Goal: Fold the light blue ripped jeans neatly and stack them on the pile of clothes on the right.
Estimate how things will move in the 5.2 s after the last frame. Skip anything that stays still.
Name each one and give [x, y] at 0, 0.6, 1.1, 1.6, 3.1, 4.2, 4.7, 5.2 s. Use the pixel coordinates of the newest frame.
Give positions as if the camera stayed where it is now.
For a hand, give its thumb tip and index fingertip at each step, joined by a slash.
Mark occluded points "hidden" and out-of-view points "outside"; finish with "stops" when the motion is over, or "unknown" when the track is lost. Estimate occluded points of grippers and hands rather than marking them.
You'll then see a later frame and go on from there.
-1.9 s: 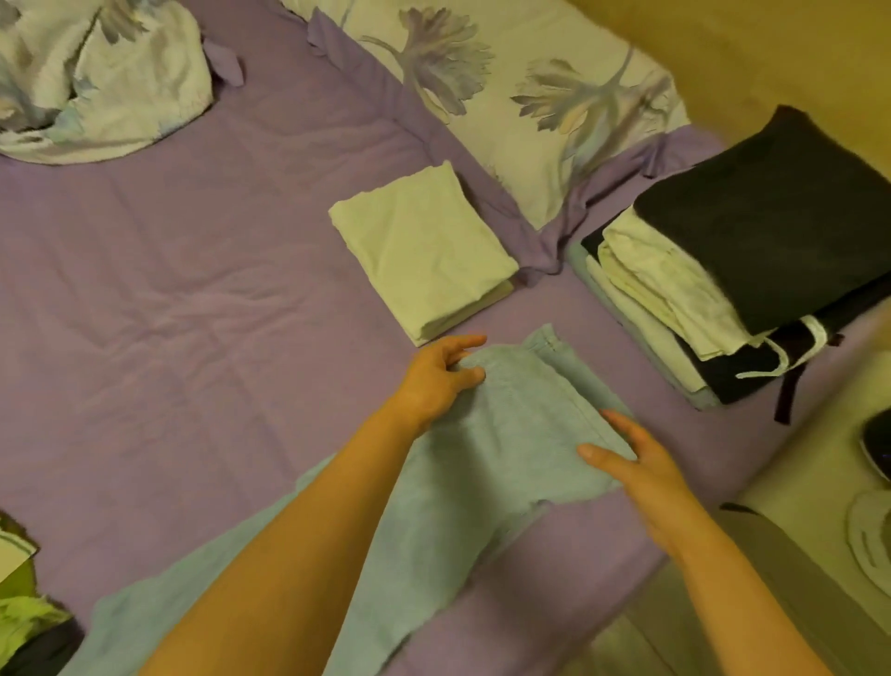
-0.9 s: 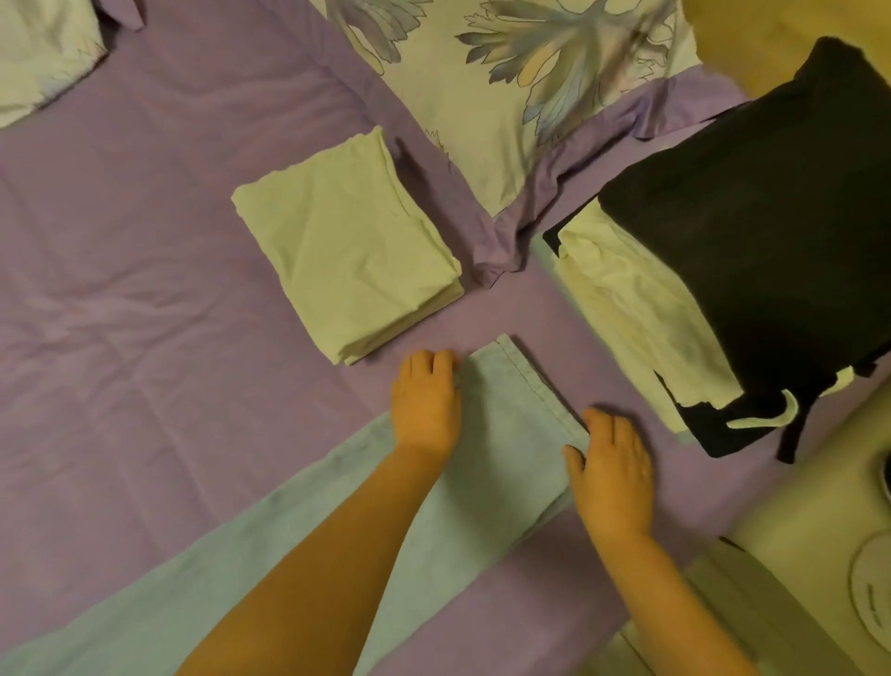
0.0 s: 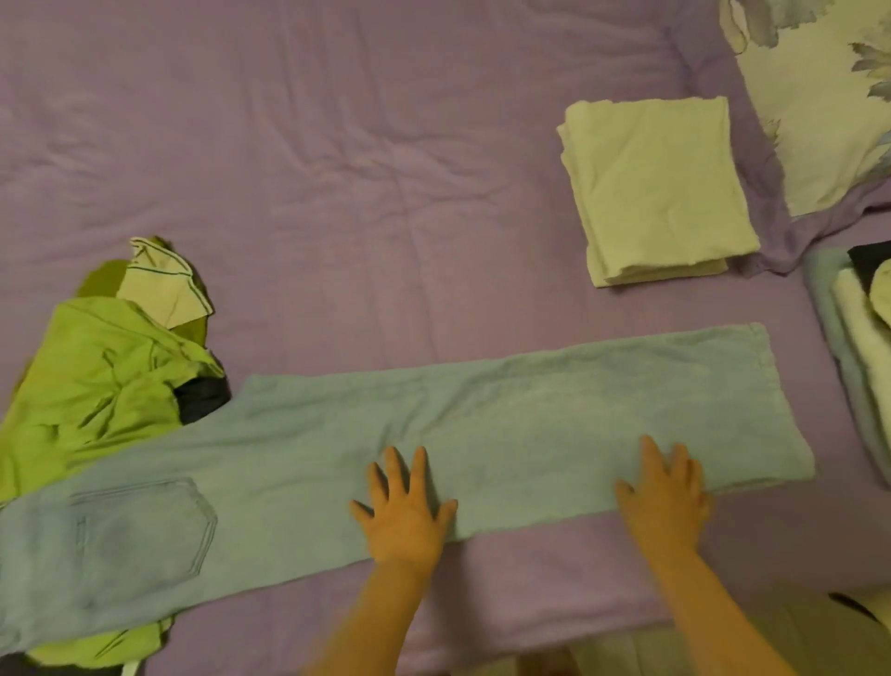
light blue jeans: [376, 453] [338, 472] [273, 482] [188, 520] [495, 452] [509, 459] [649, 421] [641, 419]
left hand: [451, 494]/[416, 444] [254, 536]/[246, 495] [68, 538]/outside outside/[0, 529] [387, 487]/[369, 460] [396, 428]/[421, 406] [590, 437]/[566, 385] [589, 429]/[506, 392]
right hand: [617, 478]/[648, 435] [360, 448]/[385, 388] [186, 537]/[185, 479] [30, 562]/[67, 501] [401, 457]/[418, 409] [439, 441]/[433, 432] [755, 395]/[746, 380] [736, 410]/[778, 393]

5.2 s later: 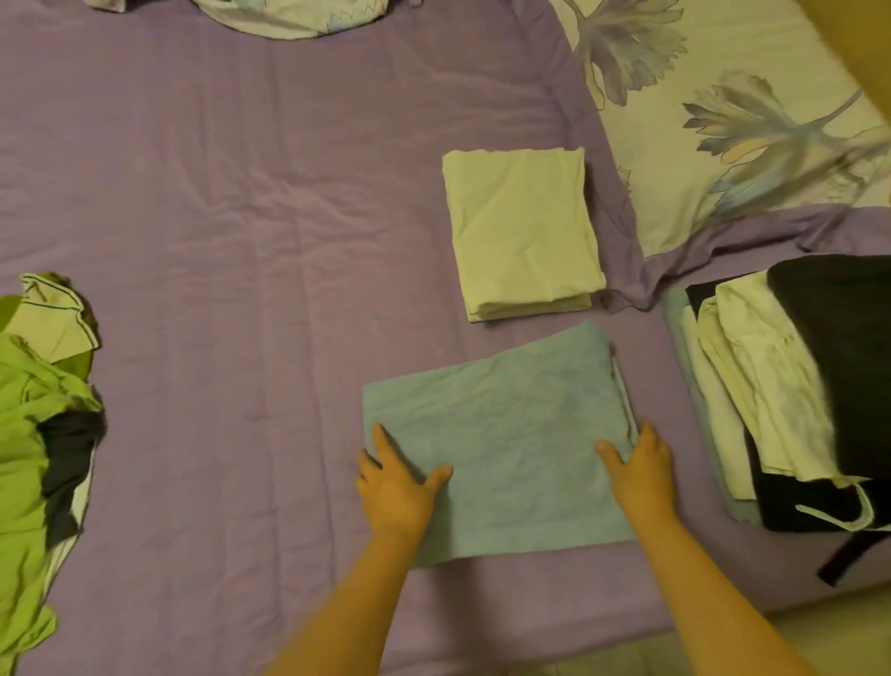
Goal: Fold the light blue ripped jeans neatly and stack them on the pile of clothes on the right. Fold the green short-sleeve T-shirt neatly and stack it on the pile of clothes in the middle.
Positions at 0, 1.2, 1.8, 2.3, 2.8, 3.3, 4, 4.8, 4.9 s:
light blue jeans: [508, 453] outside outside outside outside outside hidden hidden hidden
left hand: [448, 463]/[373, 425] [606, 362]/[621, 349] outside [840, 394]/[831, 343] [722, 457]/[695, 427] outside outside outside outside
right hand: [597, 443]/[641, 426] outside outside outside [840, 430]/[814, 380] outside outside outside outside

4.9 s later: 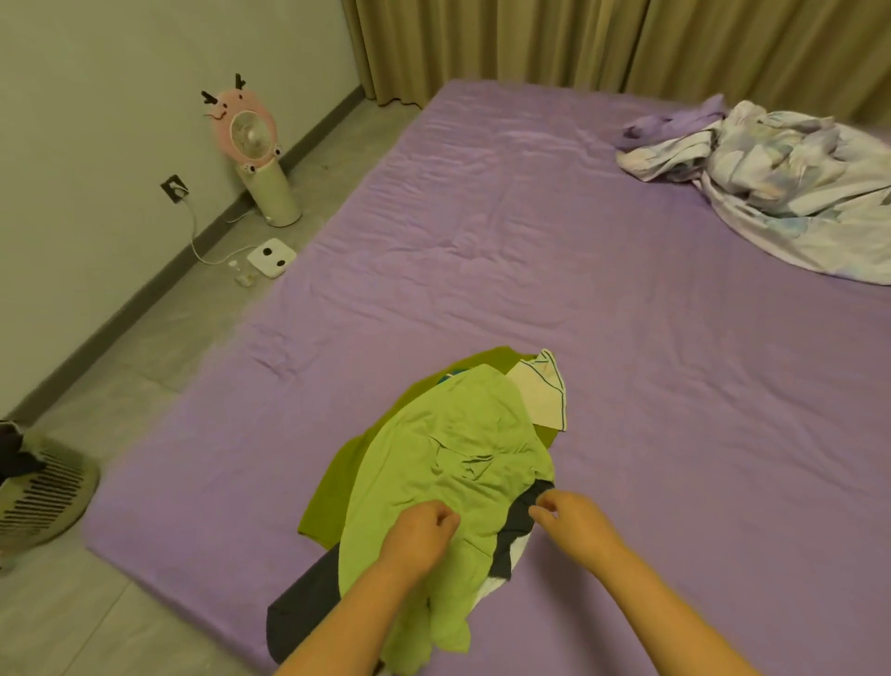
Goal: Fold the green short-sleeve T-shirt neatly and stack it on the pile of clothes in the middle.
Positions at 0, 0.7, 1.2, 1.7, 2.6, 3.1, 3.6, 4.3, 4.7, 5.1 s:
green short-sleeve T-shirt: [439, 481] [435, 468] [448, 500] [544, 585] hidden hidden hidden hidden hidden hidden
left hand: [454, 512]/[454, 523] [470, 424]/[468, 419] [534, 540]/[547, 512] [568, 376]/[595, 384] unknown
right hand: [532, 507]/[540, 518] [497, 433]/[499, 435] [547, 422]/[547, 404] [615, 493]/[571, 461] unknown

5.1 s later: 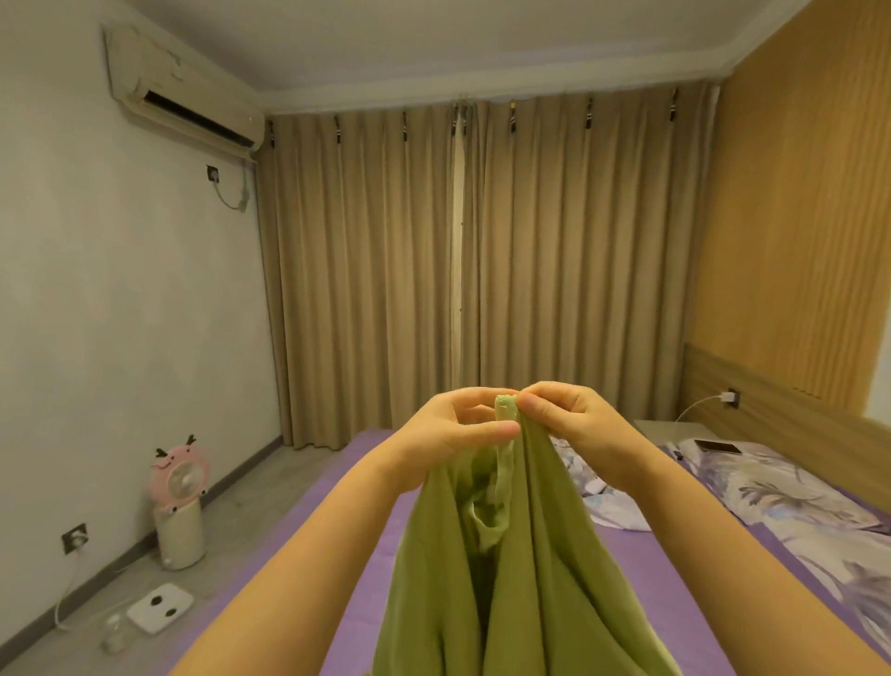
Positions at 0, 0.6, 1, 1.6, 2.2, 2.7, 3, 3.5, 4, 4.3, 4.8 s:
green short-sleeve T-shirt: [508, 571] [519, 600] [557, 640] [665, 663] outside [865, 668] outside outside outside outside outside
left hand: [519, 424]/[524, 393] [529, 452]/[527, 452] [538, 474]/[544, 469] [561, 491]/[529, 500] [616, 475]/[594, 476] [643, 400]/[645, 409] [611, 531]/[601, 535] outside outside outside [508, 616]/[504, 617]
right hand: [518, 398]/[498, 406] [529, 434]/[525, 444] [556, 483]/[551, 479] [816, 474]/[802, 471] outside outside [870, 552]/[874, 547] outside outside outside [664, 655]/[672, 650]

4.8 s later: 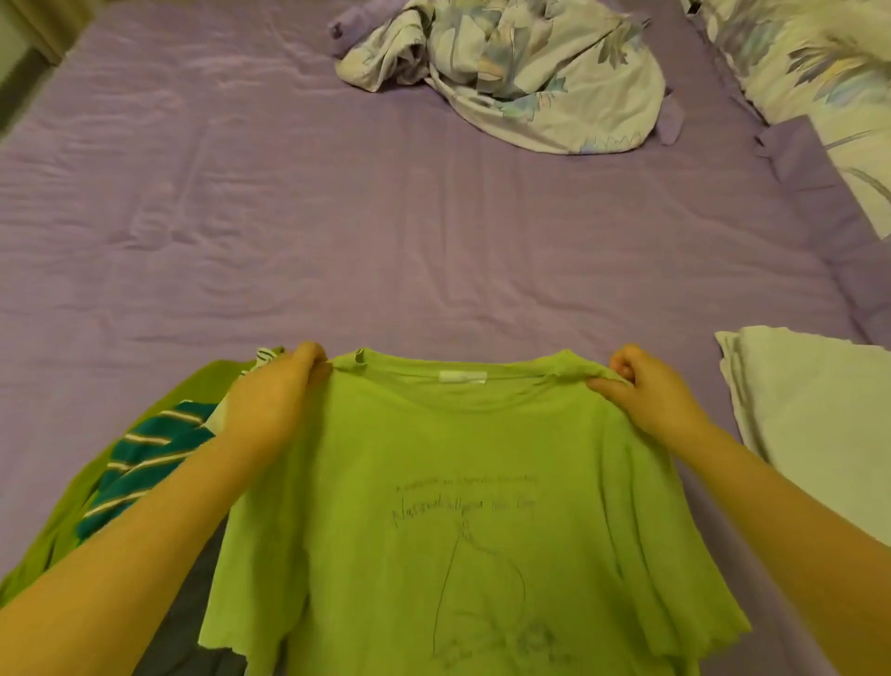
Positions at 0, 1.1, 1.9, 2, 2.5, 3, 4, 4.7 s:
green short-sleeve T-shirt: [466, 551] [462, 554] [534, 550] [537, 538] [535, 519] [516, 558] [441, 548] [387, 540]
left hand: [317, 362]/[314, 359] [594, 446]/[592, 434] [727, 467]/[727, 435] [758, 459]/[756, 429] [763, 412]/[754, 415] [564, 533]/[566, 494] [284, 489]/[264, 502] [222, 511]/[231, 494]
right hand: [588, 383]/[606, 379] [694, 520]/[703, 506] [820, 489]/[820, 492] [823, 473]/[823, 473] [817, 461]/[831, 447] [786, 467]/[782, 442] [310, 431]/[310, 406] [285, 397]/[285, 398]

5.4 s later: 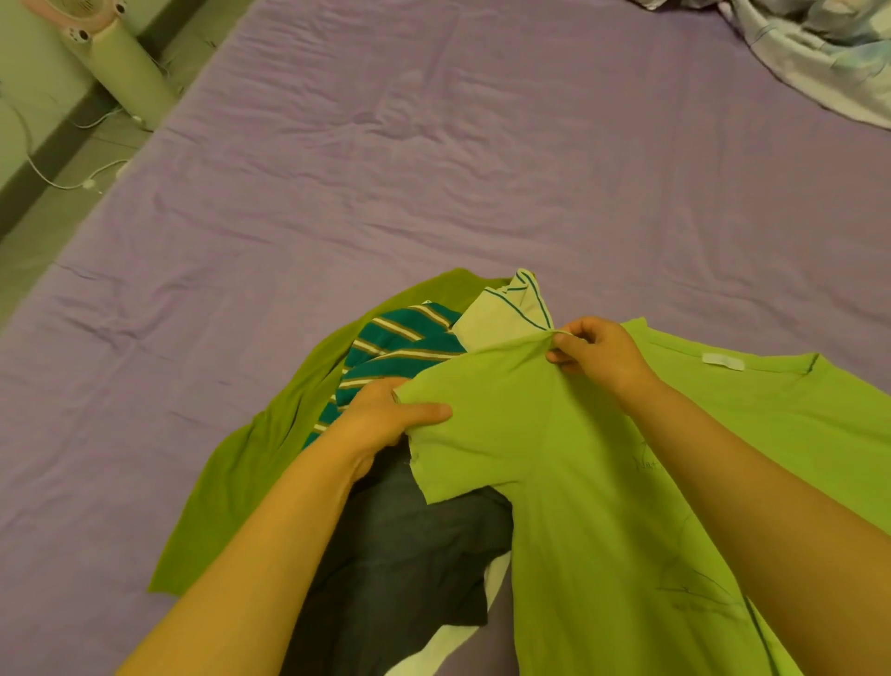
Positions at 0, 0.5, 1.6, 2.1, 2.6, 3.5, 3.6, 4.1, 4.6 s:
green short-sleeve T-shirt: [689, 537] [719, 566] outside outside outside outside outside outside outside
left hand: [454, 411]/[440, 392] [426, 394]/[403, 380] outside outside outside outside outside outside outside
right hand: [554, 336]/[557, 340] [543, 456]/[553, 400] outside outside outside outside outside outside outside

